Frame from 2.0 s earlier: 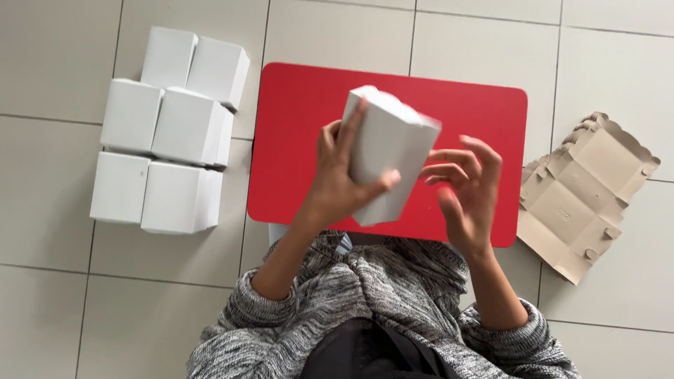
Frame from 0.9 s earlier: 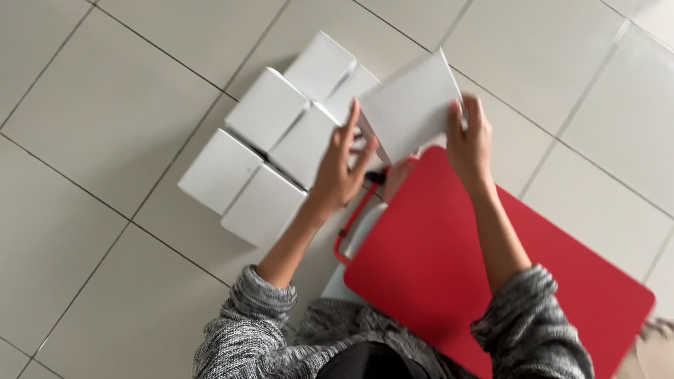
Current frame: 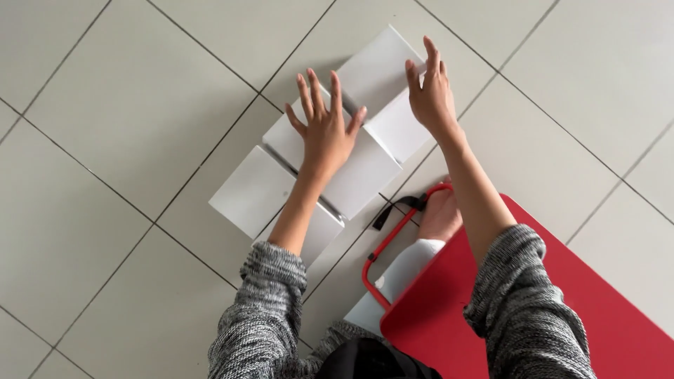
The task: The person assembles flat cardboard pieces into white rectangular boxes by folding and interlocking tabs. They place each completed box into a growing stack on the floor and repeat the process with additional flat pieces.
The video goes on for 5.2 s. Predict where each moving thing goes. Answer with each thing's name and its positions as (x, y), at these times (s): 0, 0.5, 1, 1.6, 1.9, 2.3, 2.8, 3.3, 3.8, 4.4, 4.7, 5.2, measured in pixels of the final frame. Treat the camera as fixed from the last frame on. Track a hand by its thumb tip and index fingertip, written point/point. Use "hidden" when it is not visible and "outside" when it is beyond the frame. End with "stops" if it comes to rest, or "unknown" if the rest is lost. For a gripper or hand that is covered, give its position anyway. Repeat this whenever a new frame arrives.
foldable white and brown cardboard box blank: (393, 210) (393, 210) (393, 210) (485, 124) (532, 110) hidden outside outside outside outside (64, 341) (53, 337)
left hand: (363, 110)/(334, 74) (421, 238)/(425, 202) (396, 212)/(406, 181) (430, 200)/(430, 196) (421, 202)/(437, 183) (226, 84)/(270, 124) (116, 257)/(80, 238) (249, 291)/(222, 246) (241, 318)/(206, 279) (182, 263)/(122, 251) (221, 234)/(191, 205) (230, 226)/(203, 195)
right hand: (409, 62)/(426, 38) (430, 190)/(463, 149) (442, 208)/(453, 173) (473, 168)/(471, 163) (586, 126)/(569, 117) (461, 251)/(430, 257) (235, 265)/(226, 258) (264, 232)/(263, 197) (298, 290)/(275, 258) (263, 220)/(249, 192) (233, 239)/(215, 212) (241, 218)/(229, 188)

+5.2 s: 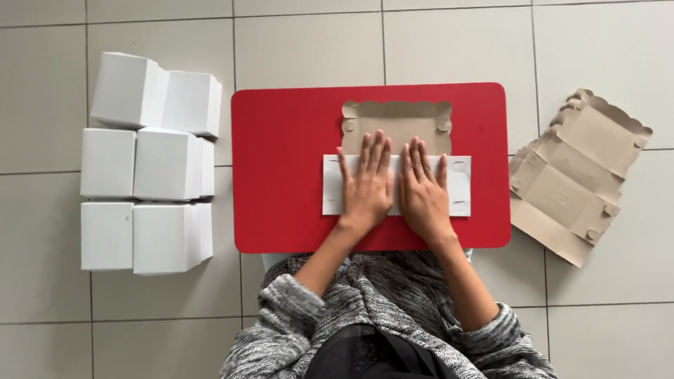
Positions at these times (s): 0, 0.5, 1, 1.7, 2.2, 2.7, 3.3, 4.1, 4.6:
foldable white and brown cardboard box blank: (396, 163) (396, 169) (395, 172) (400, 162) (394, 164) (360, 183) (343, 178) (340, 177) (410, 178)
left hand: (393, 176)/(391, 140) (390, 172)/(393, 137) (383, 156)/(378, 120) (378, 121)/(384, 114) (392, 184)/(382, 178) (423, 221)/(409, 204) (404, 217)/(409, 208) (401, 217)/(398, 203) (357, 231)/(363, 224)
right hand: (401, 175)/(407, 145) (395, 136)/(403, 118) (407, 155)/(405, 126) (420, 131)/(444, 97) (452, 151)/(464, 149) (427, 194)/(431, 195) (413, 207)/(423, 216) (403, 213)/(422, 209) (506, 115)/(491, 95)

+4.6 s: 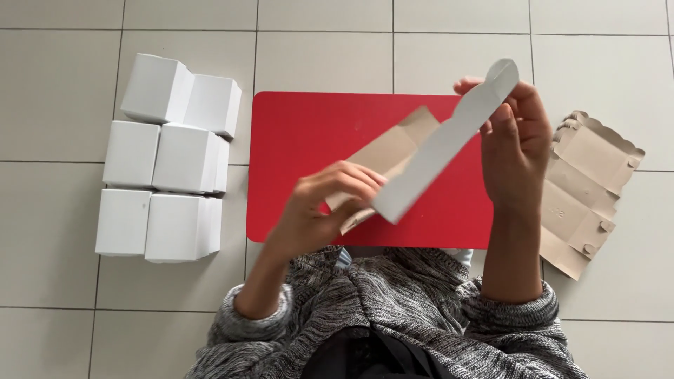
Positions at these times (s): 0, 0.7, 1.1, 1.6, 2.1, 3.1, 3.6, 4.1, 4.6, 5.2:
foldable white and brown cardboard box blank: (416, 158) (365, 162) (363, 175) (365, 176) (352, 156) (345, 140) (351, 151) (344, 152) (352, 149) (353, 145)
left hand: (368, 200)/(373, 196) (392, 193)/(391, 162) (398, 221)/(404, 179) (398, 221)/(420, 203) (381, 242)/(388, 207) (374, 188)/(378, 172) (388, 167)/(385, 148) (375, 165)/(375, 165) (386, 174)/(392, 165) (403, 193)/(400, 166)
right hand: (503, 106)/(490, 91) (411, 184)/(412, 185) (408, 193)/(412, 198) (411, 207)/(405, 180) (374, 225)/(372, 195) (439, 99)/(441, 117) (394, 163)/(406, 170) (427, 170)/(447, 172) (406, 181)/(406, 185) (399, 176)/(402, 179)

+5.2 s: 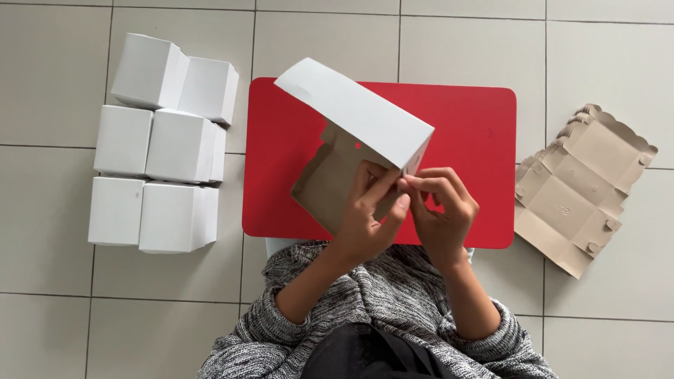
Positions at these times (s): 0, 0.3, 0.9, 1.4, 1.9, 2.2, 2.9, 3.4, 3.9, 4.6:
foldable white and brown cardboard box blank: (356, 142) (368, 146) (359, 152) (380, 169) (376, 167) (379, 168) (363, 161) (394, 158) stops
left hand: (407, 195)/(405, 166) (408, 220)/(406, 158) (398, 199)/(396, 199) (402, 192)/(401, 187) (402, 190)/(404, 191) (393, 199)/(391, 192) (384, 191)/(400, 181) (430, 217)/(430, 199) (415, 204)/(416, 200) (355, 115)/(380, 139)
right hand: (403, 176)/(407, 180) (403, 182)/(429, 166) (398, 199)/(423, 154) (415, 188)/(422, 184) (409, 187)/(419, 190) (401, 200)/(402, 195) (513, 208)/(428, 148) (452, 195)/(449, 143) (465, 165)/(460, 138) (438, 165)/(442, 149)

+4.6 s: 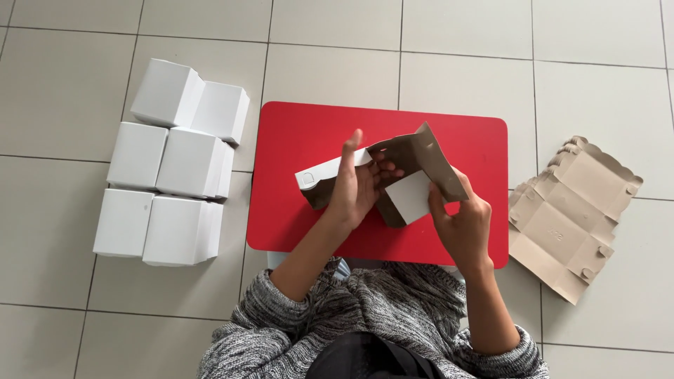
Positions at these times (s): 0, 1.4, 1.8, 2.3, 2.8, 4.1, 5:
foldable white and brown cardboard box blank: (395, 177) (390, 201) (386, 197) (387, 197) stops
left hand: (360, 137)/(382, 159) (396, 204)/(392, 197) (395, 191)/(398, 194) (394, 195)/(392, 190) (394, 211)/(398, 208) (413, 219)/(412, 200) (417, 213)/(418, 199)
right hand: (436, 185)/(440, 170) (394, 193)/(416, 179) (402, 186)/(408, 186) (403, 187)/(405, 186) (400, 189)/(401, 181) (404, 221)/(420, 194) (429, 217)/(431, 219)

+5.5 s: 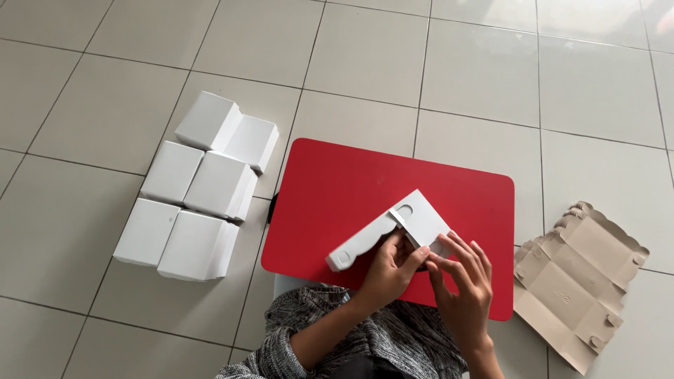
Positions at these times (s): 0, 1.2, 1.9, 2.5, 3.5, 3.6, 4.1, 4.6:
foldable white and brown cardboard box blank: (400, 230) (431, 237) (419, 245) (415, 224) (410, 224) (410, 223) (410, 222) (386, 213)
left hand: (424, 247)/(429, 235) (344, 190)/(375, 181) (404, 234)/(401, 181) (377, 235)/(389, 214) (397, 225)/(390, 178) (398, 227)/(391, 177) (404, 233)/(389, 179) (402, 252)/(402, 194)
right hand: (430, 264)/(430, 260) (500, 245)/(510, 222) (410, 283)/(447, 220) (430, 273)/(444, 242) (411, 271)/(421, 245) (410, 270)/(420, 246) (403, 272)/(413, 246) (420, 241)/(435, 232)

